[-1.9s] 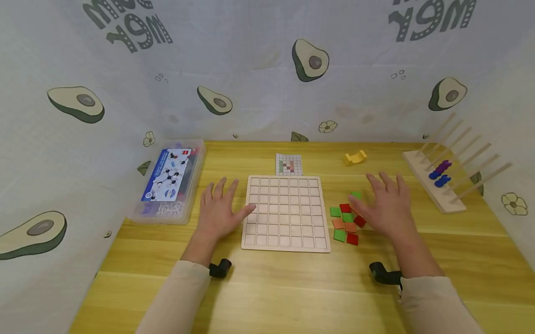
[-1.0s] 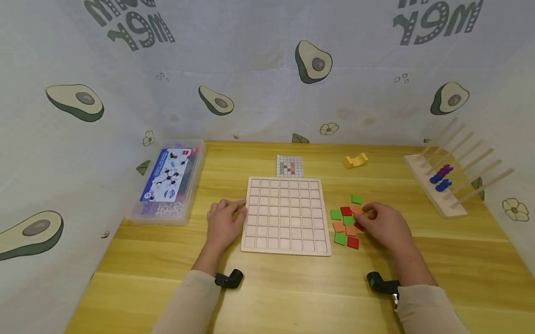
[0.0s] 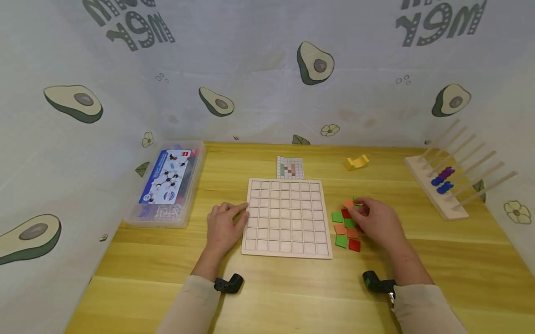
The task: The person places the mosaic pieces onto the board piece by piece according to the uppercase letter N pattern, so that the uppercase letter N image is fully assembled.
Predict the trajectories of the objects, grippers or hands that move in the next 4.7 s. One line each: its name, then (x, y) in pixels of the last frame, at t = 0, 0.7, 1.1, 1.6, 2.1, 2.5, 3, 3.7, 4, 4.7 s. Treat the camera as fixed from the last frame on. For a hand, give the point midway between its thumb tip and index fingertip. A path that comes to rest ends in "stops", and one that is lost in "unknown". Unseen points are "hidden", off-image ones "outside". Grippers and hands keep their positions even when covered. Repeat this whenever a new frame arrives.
orange square mosaic tile: (349, 205) (307, 204) (295, 205) stops
right hand: (361, 208) (321, 208) (309, 209) (309, 206) (312, 206) (331, 210) (355, 225) (354, 234) (354, 235) (350, 232)

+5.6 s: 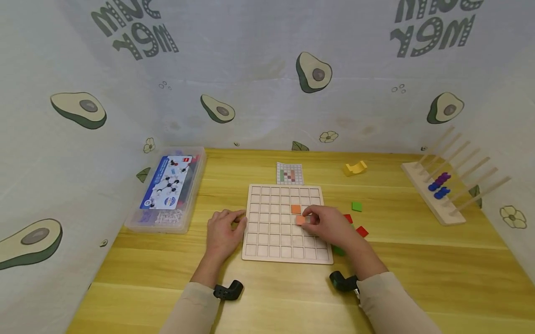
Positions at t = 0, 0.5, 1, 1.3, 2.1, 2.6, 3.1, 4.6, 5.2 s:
orange square mosaic tile: hidden hidden hidden hidden hidden (352, 238) (352, 238) (348, 235) (323, 229)
right hand: (313, 223) (308, 221) (309, 221) (318, 223) (358, 237) (371, 244) (369, 243) (362, 239) (336, 234)

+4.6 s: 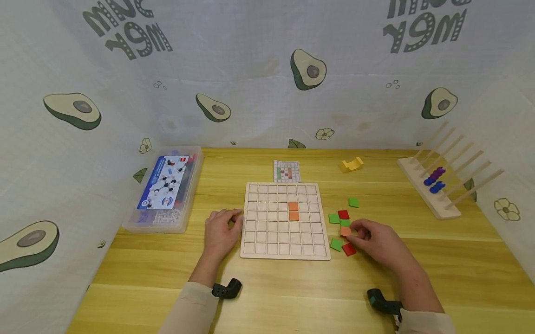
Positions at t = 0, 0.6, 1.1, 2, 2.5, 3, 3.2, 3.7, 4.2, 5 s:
orange square mosaic tile: (345, 231) (320, 226) (299, 226) (294, 226) stops
right hand: (359, 235) (333, 230) (312, 230) (307, 230) (321, 230) (351, 231) (361, 231) (374, 231) stops

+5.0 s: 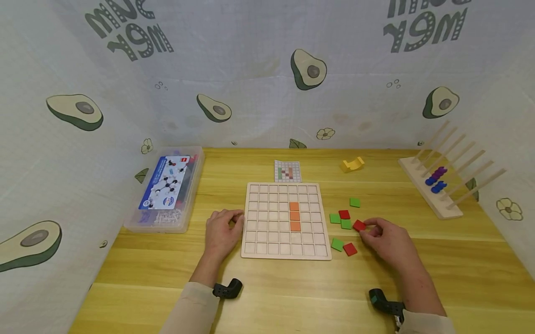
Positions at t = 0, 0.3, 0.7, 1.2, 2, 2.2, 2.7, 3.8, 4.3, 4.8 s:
red square mosaic tile: (359, 225) (351, 225) (330, 226) (310, 233) (295, 237) stops
right hand: (375, 231) (365, 230) (345, 232) (325, 238) (308, 241) (308, 240) (309, 240) (355, 246) (362, 251) (363, 252)

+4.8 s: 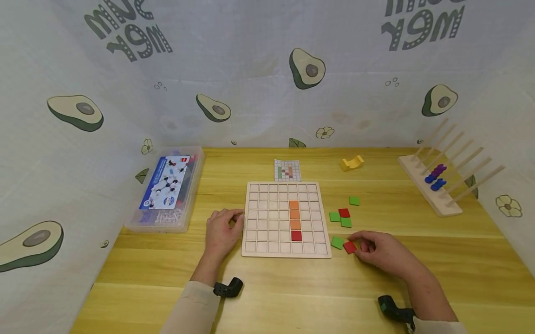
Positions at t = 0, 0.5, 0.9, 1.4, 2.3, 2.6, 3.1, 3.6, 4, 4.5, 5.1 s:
red square mosaic tile: (349, 247) (350, 245) (345, 239) (322, 226) (290, 225) (286, 224) stops
right hand: (363, 250) (364, 249) (359, 244) (336, 233) (304, 232) (298, 230) (297, 227) (297, 227) (299, 226) (329, 222) (360, 223)

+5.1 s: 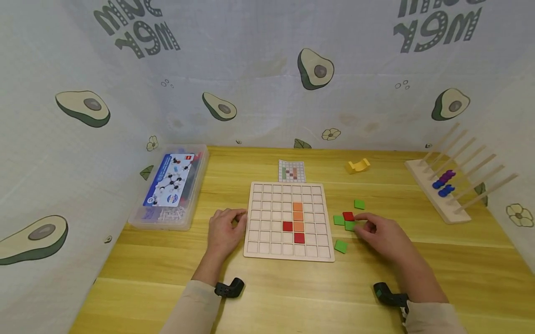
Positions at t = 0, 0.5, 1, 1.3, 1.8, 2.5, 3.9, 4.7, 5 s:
red square mosaic tile: (349, 216) (349, 216) (348, 216) (348, 216) (348, 216) (317, 217) (276, 216) stops
right hand: (365, 227) (369, 221) (364, 219) (363, 218) (362, 218) (332, 221) (289, 219) (288, 217) (298, 214)

